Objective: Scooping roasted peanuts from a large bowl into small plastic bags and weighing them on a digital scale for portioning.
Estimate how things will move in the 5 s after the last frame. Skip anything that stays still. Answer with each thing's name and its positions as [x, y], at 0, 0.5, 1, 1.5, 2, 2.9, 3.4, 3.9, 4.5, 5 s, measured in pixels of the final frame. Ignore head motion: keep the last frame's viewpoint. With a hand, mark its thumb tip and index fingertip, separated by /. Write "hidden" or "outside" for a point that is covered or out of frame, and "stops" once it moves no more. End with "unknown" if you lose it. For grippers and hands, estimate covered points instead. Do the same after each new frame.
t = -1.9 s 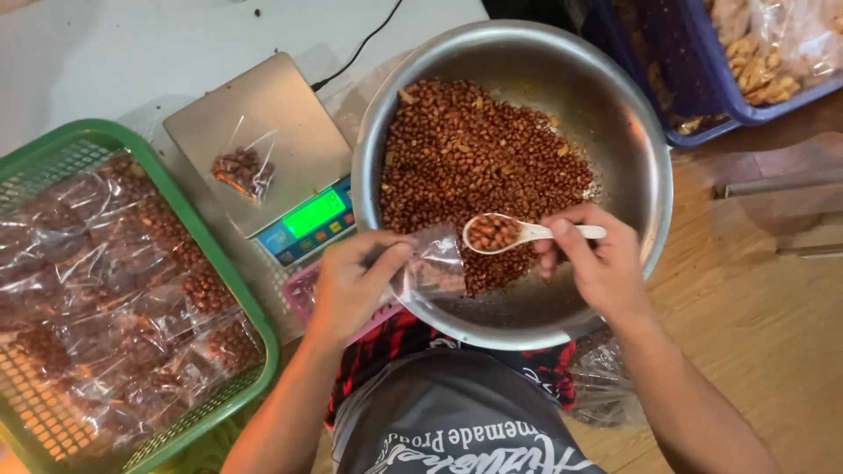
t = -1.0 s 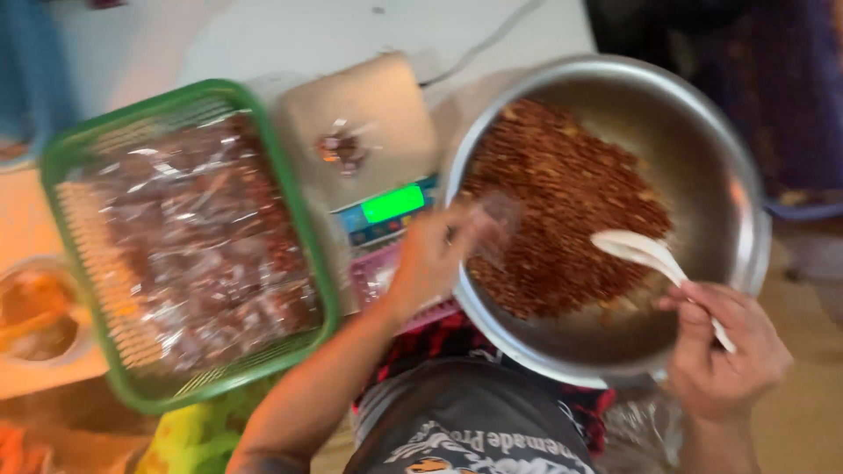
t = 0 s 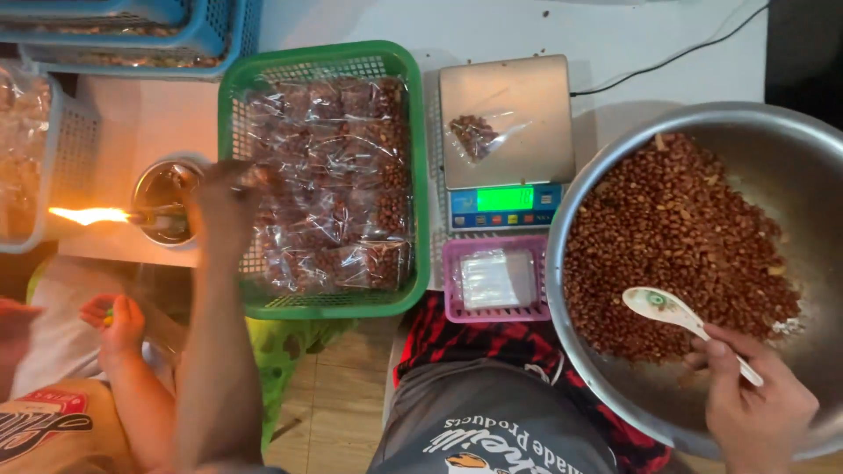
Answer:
white plastic spoon: [686, 319] [680, 323] [643, 267] [712, 317] [739, 320] [756, 290] [803, 316] [654, 312] [645, 288] [731, 295]
small clear peanut bag: [479, 134] [479, 134] [479, 134] [479, 134] [479, 134] [479, 134] [479, 134] [501, 65] [552, 243] [642, 302]
small clear peanut bag: hidden hidden [535, 273] [645, 290] [714, 309] [651, 280] [647, 255] [548, 132] stops
left hand: [252, 188]/[253, 162] [513, 283]/[502, 283] [491, 282]/[481, 270] [591, 271]/[592, 267] [664, 334]/[677, 293] [609, 314]/[626, 265] [619, 248]/[630, 258] [506, 88]/[515, 60] [567, 267]/[562, 173] [645, 326]/[675, 255]
right hand: [721, 335]/[713, 327] [706, 331]/[705, 325] [657, 263]/[647, 265] [762, 325]/[739, 320] [747, 360]/[735, 349] [807, 307]/[786, 303] outside [673, 319]/[677, 318] [667, 291]/[661, 300] [741, 343]/[745, 332]

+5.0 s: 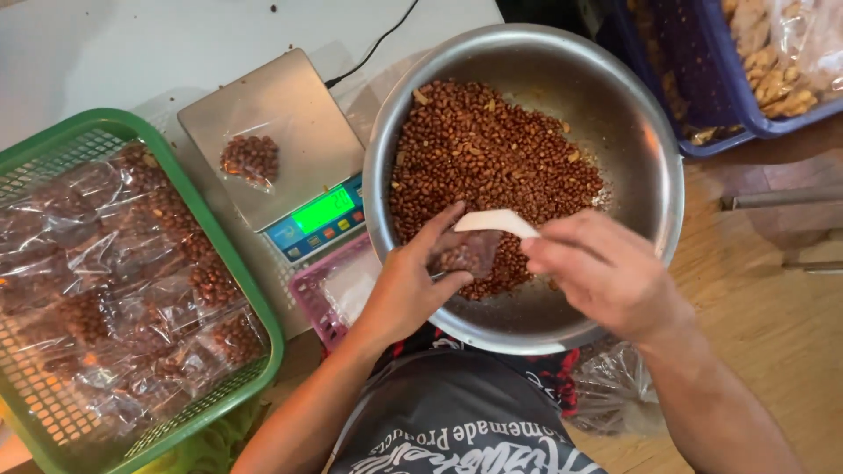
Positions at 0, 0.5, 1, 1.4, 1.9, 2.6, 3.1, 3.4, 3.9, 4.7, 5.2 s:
white plastic spoon: [506, 221] [565, 226] [524, 251] [502, 249] [500, 244] [448, 211] [534, 228] [518, 234] [464, 243] [515, 209] [544, 238]
small clear peanut bag: [465, 253] [265, 142] [250, 158] stops
small clear peanut bag: [250, 157] [250, 157] [5, 192] hidden hidden hidden hidden hidden hidden hidden hidden
small clear peanut bag: hidden hidden hidden hidden hidden [342, 285] [436, 247] [485, 242] [383, 230] [467, 249] [243, 135]
left hand: [471, 276]/[462, 201] [260, 122]/[226, 93] [55, 167]/[55, 166] [43, 329]/[25, 301] [369, 280]/[348, 273] [322, 298]/[308, 293] [426, 239]/[420, 230] [483, 256]/[478, 221] [394, 255]/[383, 205] [477, 274]/[473, 231] [254, 116]/[237, 149]
right hand: [531, 259]/[528, 249] [598, 244]/[593, 239] [552, 253]/[549, 248] [526, 250]/[524, 248] [521, 249]/[520, 241] [463, 203]/[460, 210] [572, 218]/[562, 222] [536, 246]/[535, 243] [473, 237]/[481, 240] [558, 249]/[550, 250] [571, 259]/[569, 247]

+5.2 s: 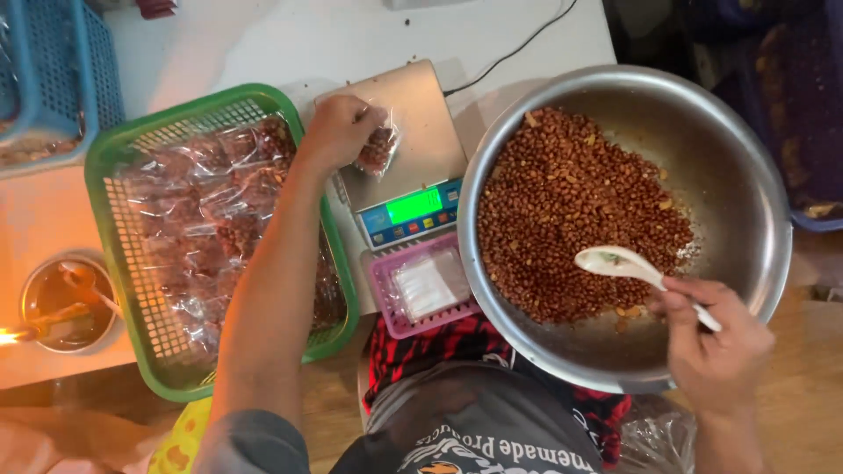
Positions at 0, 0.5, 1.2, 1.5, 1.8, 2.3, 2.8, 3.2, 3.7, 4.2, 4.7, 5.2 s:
white plastic spoon: [641, 270] [529, 243] [527, 249] [572, 243] [593, 240] [635, 275] [563, 278] [562, 303] [568, 299] [571, 299] [580, 306] [567, 293]
small clear peanut bag: [377, 147] [355, 163] [437, 261] [481, 263] [538, 267] [381, 125] [373, 136] [373, 136] [373, 136] [373, 136] [336, 100] hidden
small clear peanut bag: [373, 124] [375, 142] [375, 142] [375, 142] [375, 142] [375, 142] [421, 185] [541, 273] [544, 297] [482, 252] [371, 141] [371, 141]
left hand: [384, 109]/[362, 135] [365, 179]/[315, 129] [454, 280]/[425, 205] [489, 295]/[485, 224] [540, 297]/[539, 236] [392, 98]/[380, 114] [410, 159]/[406, 142] [566, 293]/[572, 243] [554, 278]/[565, 266] [478, 230]/[493, 234] [336, 96]/[334, 87] [226, 238]/[220, 225]
right hand: [668, 296]/[666, 284] [540, 250]/[550, 252] [545, 243]/[545, 252] [602, 240]/[597, 244] [620, 279]/[610, 271] [668, 298]/[663, 290] [583, 292]/[578, 274] [576, 308]/[563, 287] [566, 307]/[559, 279] [585, 309]/[592, 266] [603, 315]/[603, 284] [592, 302]/[588, 281]

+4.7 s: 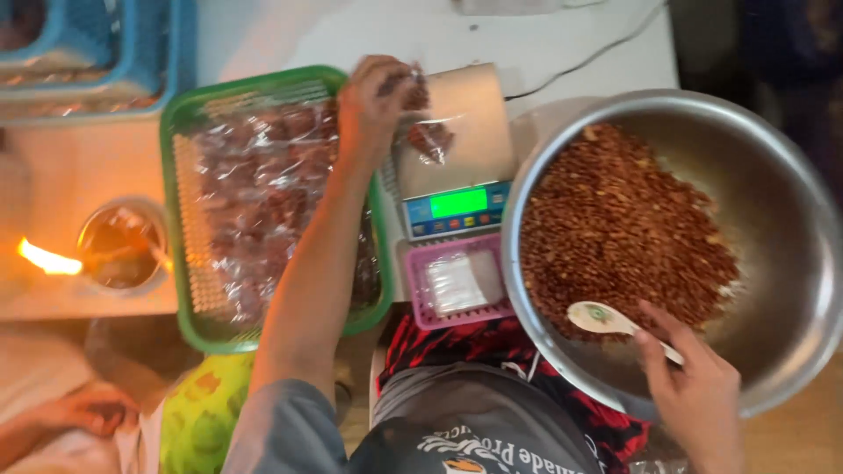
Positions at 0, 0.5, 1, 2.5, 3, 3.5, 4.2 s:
white plastic spoon: [620, 324] [607, 310] [643, 312] [612, 262] [656, 259] [573, 264] [727, 266]
small clear peanut bag: hidden hidden hidden [535, 262] [606, 266] [515, 227] [590, 276]
left hand: [409, 85]/[408, 77] [281, 207]/[278, 193] [395, 232]/[379, 229] [517, 244]/[521, 246] [620, 289]/[621, 250] [527, 251]/[527, 205] [599, 299]/[611, 253]
right hand: [644, 336]/[647, 305] [633, 322]/[631, 301] [664, 328]/[657, 317] [655, 263]/[637, 263] [685, 291]/[674, 286] [595, 262]/[594, 266] [763, 275]/[746, 280]

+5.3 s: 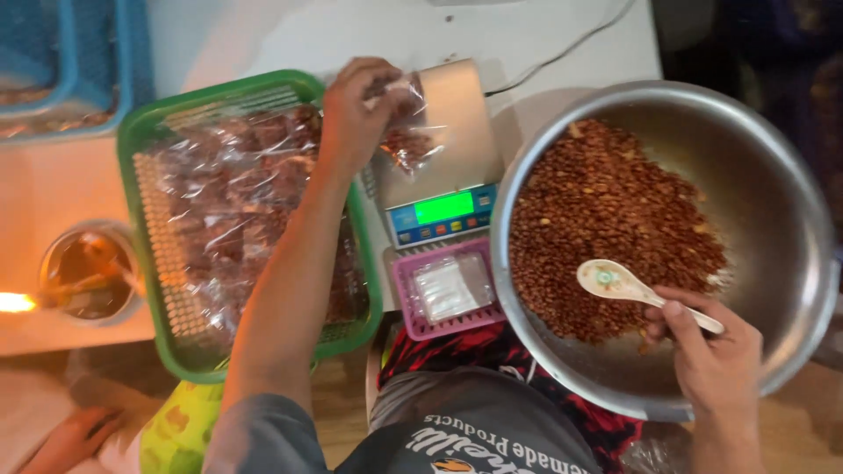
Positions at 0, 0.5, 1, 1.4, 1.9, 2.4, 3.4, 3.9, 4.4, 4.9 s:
white plastic spoon: [639, 291] [622, 284] [629, 285] [585, 295] [594, 243] [692, 294] [677, 286] [585, 279] [591, 310] [595, 304]
small clear peanut bag: [410, 149] [410, 149] [410, 149] [410, 149] [410, 149] [410, 149] [410, 149] [446, 188] [565, 289] [568, 302]
small clear peanut bag: hidden hidden hidden hidden [475, 276] [571, 267] [419, 123] [408, 137] stops
left hand: [403, 93]/[396, 78] [249, 201]/[256, 181] [457, 284]/[449, 279] [466, 292]/[446, 297] [470, 275]/[474, 274] [571, 263]/[561, 253] [436, 112]/[425, 136] [443, 145]/[440, 144] [587, 298]/[600, 271] [590, 301]/[600, 277]
right hand: [669, 298]/[659, 289] [653, 288]/[643, 285] [659, 294]/[648, 287] [602, 268]/[601, 279] [631, 243]/[618, 241] [748, 296]/[722, 295] [712, 316]/[705, 309] [598, 288]/[596, 279] [602, 319]/[586, 300] [601, 319]/[585, 298]

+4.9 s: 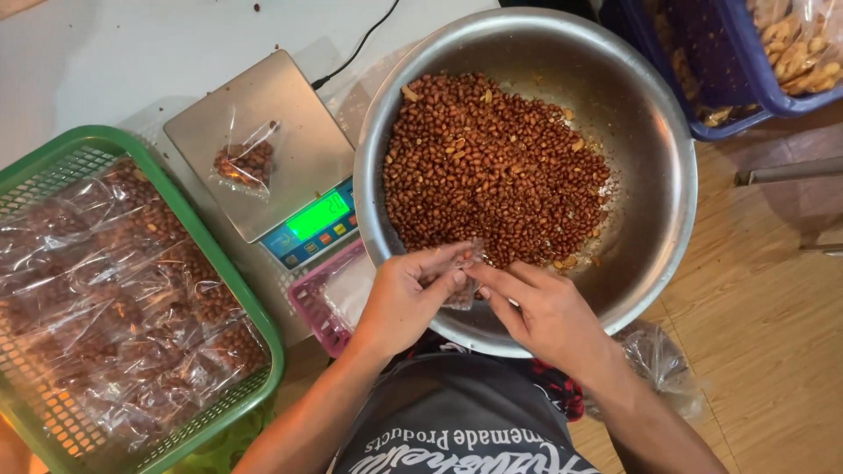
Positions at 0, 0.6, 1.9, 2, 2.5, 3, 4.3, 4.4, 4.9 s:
white plastic spoon: [476, 275] [485, 283] [492, 262] [496, 261] [501, 260] [495, 249] [556, 243] [531, 240] [573, 210]
small clear peanut bag: [457, 278] [448, 281] [248, 166] stops
small clear peanut bag: [246, 159] [246, 159] [8, 415] [8, 423] hidden hidden hidden hidden hidden
small clear peanut bag: hidden hidden hidden hidden hidden hidden [456, 249] [482, 247] [430, 241]
left hand: [470, 273]/[477, 243] [438, 243]/[447, 267] outside outside [90, 415]/[53, 390] [365, 290]/[362, 292] [452, 242]/[445, 231] [471, 253]/[465, 228] [413, 234]/[430, 229]
right hand: [484, 288]/[465, 272] [485, 289]/[477, 249] [507, 255]/[506, 233] [509, 255]/[508, 233] [520, 255]/[512, 233] [509, 249]/[509, 244] [597, 234]/[581, 237] [566, 243]/[553, 242] [617, 253]/[609, 241]

